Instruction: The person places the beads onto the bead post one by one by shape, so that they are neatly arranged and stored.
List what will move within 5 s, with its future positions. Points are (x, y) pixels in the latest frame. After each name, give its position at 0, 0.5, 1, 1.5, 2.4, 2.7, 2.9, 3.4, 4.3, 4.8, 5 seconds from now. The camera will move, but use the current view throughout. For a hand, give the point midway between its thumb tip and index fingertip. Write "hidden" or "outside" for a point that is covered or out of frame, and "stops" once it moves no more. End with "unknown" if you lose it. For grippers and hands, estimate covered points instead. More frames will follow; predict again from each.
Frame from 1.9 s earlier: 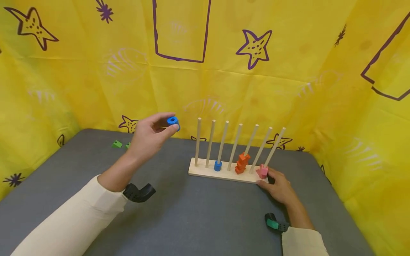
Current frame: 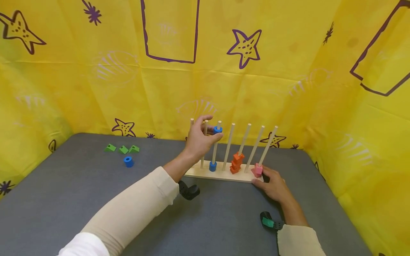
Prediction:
blue cylindrical bead: (218, 130) (216, 142) (215, 152) (213, 158) stops
left hand: (216, 125) (215, 138) (213, 148) (212, 155) (207, 157) (201, 158) (196, 158) (171, 155) (127, 145) (121, 152) (122, 155)

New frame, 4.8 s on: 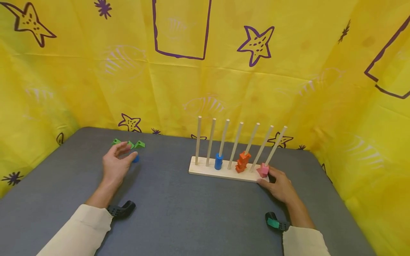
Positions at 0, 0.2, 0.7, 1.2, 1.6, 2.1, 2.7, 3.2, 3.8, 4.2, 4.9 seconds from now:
blue cylindrical bead: (136, 159) (136, 159) (135, 157) (133, 155) (136, 149) (152, 136) (182, 115) (211, 106) (227, 109) (230, 112) (227, 121)
left hand: (128, 147) (129, 151) (131, 156) (130, 155) (134, 148) (151, 135) (182, 114) (212, 106) (228, 109) (232, 111) (228, 120)

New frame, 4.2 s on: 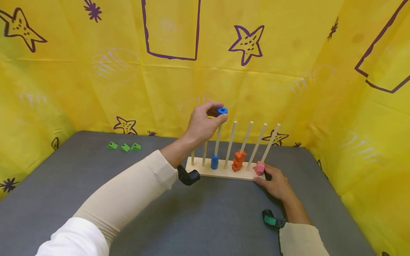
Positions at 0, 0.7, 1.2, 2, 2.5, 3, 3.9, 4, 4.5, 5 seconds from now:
blue cylindrical bead: (222, 112) (221, 121) (219, 131) (216, 145) (216, 151) stops
left hand: (224, 110) (221, 120) (215, 122) (214, 139) (213, 145) (207, 148) (165, 146) (159, 144) (128, 141) (108, 140)

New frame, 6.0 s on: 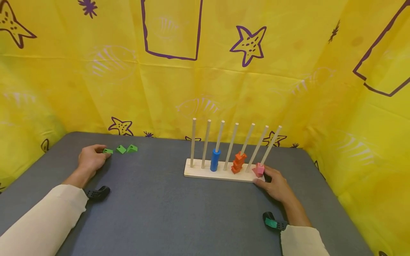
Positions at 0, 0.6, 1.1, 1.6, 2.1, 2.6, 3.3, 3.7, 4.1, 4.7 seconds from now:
green triangular bead: (108, 151) (112, 142) (135, 127) (161, 119) (183, 117) (193, 116) (194, 127) (194, 135) (193, 145) (192, 157)
left hand: (102, 150) (109, 139) (132, 125) (158, 117) (180, 115) (191, 114) (194, 126) (193, 134) (192, 145) (191, 157)

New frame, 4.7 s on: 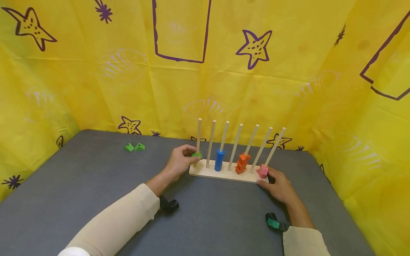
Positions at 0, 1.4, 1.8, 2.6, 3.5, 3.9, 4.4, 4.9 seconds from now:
green triangular bead: (197, 156) (196, 165) stops
green triangular bead: (129, 147) (129, 147) (129, 147) (129, 147) (128, 143) (134, 134) (154, 126) (173, 117)
left hand: (196, 156) (186, 153) (155, 137) (121, 141) (124, 142) (131, 133) (153, 124) (172, 117)

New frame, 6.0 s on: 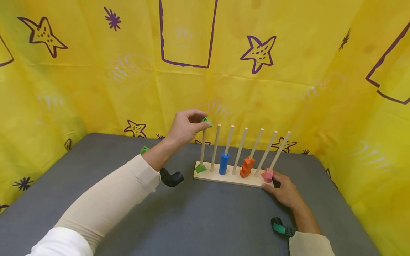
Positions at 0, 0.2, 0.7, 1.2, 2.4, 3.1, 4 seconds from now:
green triangular bead: (207, 122) (206, 126) (205, 134) (204, 143) (202, 163) stops
left hand: (207, 120) (206, 123) (206, 134) (205, 141) (202, 161) (186, 154) (141, 138)

